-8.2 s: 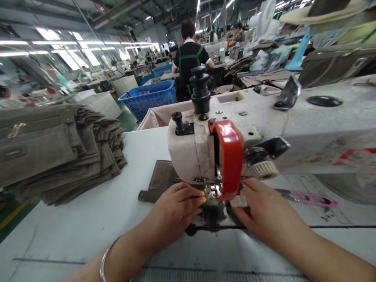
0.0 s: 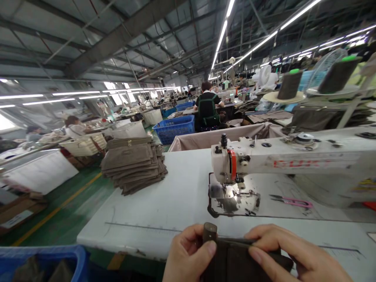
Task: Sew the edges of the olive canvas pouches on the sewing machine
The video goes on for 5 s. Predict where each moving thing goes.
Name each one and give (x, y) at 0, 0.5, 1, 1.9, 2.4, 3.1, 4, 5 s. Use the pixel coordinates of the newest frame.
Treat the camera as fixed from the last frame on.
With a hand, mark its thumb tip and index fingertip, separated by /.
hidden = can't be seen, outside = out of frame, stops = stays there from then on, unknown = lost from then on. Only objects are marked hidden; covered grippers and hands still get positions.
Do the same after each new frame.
olive canvas pouch: (238, 262) (197, 254) (203, 198) (201, 199) (202, 199) (203, 199) (203, 191) (203, 191)
left hand: (214, 243)/(213, 235) (210, 226)/(211, 226) (219, 180)/(220, 179) (223, 200)/(229, 196) (223, 200)/(229, 194) (227, 225)/(230, 203) (228, 206)/(233, 203) (225, 199)/(230, 200)

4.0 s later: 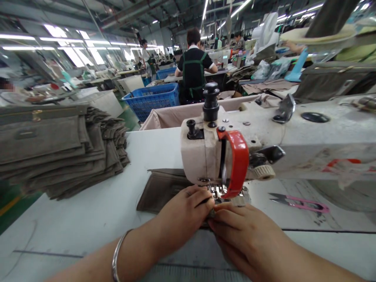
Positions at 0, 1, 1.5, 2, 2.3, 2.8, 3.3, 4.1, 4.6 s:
olive canvas pouch: (175, 194) (175, 193) (175, 191) (174, 190) (177, 185) (176, 185) (175, 186) (176, 184) (177, 178)
left hand: (211, 214)/(218, 208) (207, 207)/(214, 207) (210, 213)/(219, 209) (210, 216)/(218, 207) (211, 208)/(217, 204) (212, 209)/(213, 209) (212, 209)/(214, 211) (208, 211)/(215, 208) (206, 205)/(213, 204)
right hand: (221, 236)/(207, 231) (222, 217)/(213, 210) (219, 221)/(209, 224) (222, 226)/(209, 223) (223, 226)/(208, 214) (227, 223)/(216, 221) (232, 224)/(214, 216) (232, 225)/(214, 212) (226, 219)/(212, 202)

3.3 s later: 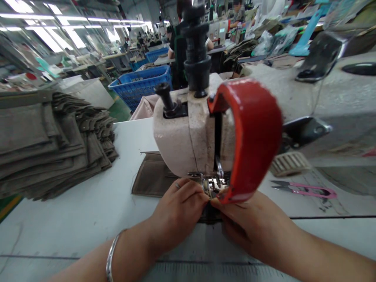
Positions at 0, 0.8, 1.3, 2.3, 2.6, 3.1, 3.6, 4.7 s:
olive canvas pouch: (167, 179) (169, 177) (170, 170) (168, 171) (164, 175) (175, 237) (183, 240) (178, 230)
left hand: (209, 202)/(211, 203) (205, 204)/(212, 200) (202, 197)/(209, 195) (198, 185)/(206, 183) (192, 186)/(204, 181) (186, 204)/(201, 204) (197, 209)/(206, 195) (194, 212)/(208, 199)
right hand: (231, 216)/(211, 208) (230, 216)/(210, 204) (224, 210)/(209, 193) (221, 204)/(209, 190) (223, 204)/(210, 193) (218, 211)/(203, 194) (222, 213)/(212, 202) (221, 216)/(215, 211)

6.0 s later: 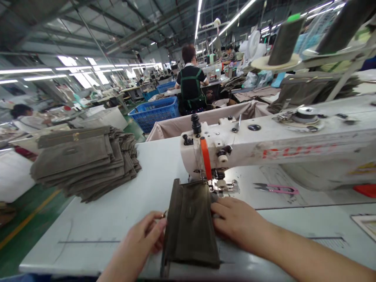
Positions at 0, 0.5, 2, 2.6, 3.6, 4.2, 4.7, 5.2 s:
olive canvas pouch: (190, 223) (191, 216) (192, 215) (193, 215) (191, 209) (188, 192) (189, 176) (185, 167)
left hand: (167, 219)/(169, 220) (190, 249)/(212, 229) (203, 255)/(218, 249) (208, 254)/(219, 254) (211, 252)/(215, 249) (204, 224)/(212, 220) (204, 203)/(210, 199) (203, 189)/(206, 187)
right hand: (214, 225)/(217, 229) (226, 269)/(216, 267) (230, 267)/(218, 263) (232, 270)/(220, 265) (227, 252)/(216, 251) (223, 230)/(210, 222) (218, 207)/(208, 199) (218, 201)/(209, 193)

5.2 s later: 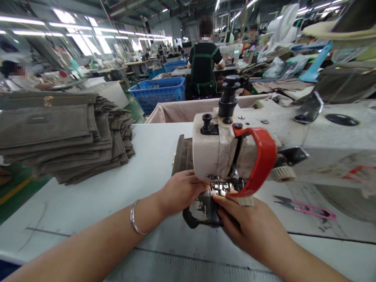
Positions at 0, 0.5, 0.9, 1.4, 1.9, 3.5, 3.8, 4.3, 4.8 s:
olive canvas pouch: (188, 161) (173, 186) (177, 203) (179, 214) (178, 206) (181, 175) (181, 175) (181, 176) (180, 172)
pink thread snips: (305, 208) (305, 208) (305, 208) (305, 208) (305, 208) (306, 212) (272, 196) (241, 179) (264, 187)
left hand: (207, 191)/(211, 189) (208, 196)/(213, 197) (197, 257)/(205, 216) (208, 251)/(220, 235) (211, 240)/(223, 225) (202, 177)/(203, 179) unknown
right hand: (226, 211)/(214, 198) (225, 209)/(214, 197) (225, 212)/(214, 205) (232, 219)/(214, 210) (232, 218)/(214, 207) (303, 213)/(288, 201) (271, 198)/(265, 192) (234, 180)/(231, 181) (259, 188)/(260, 185)

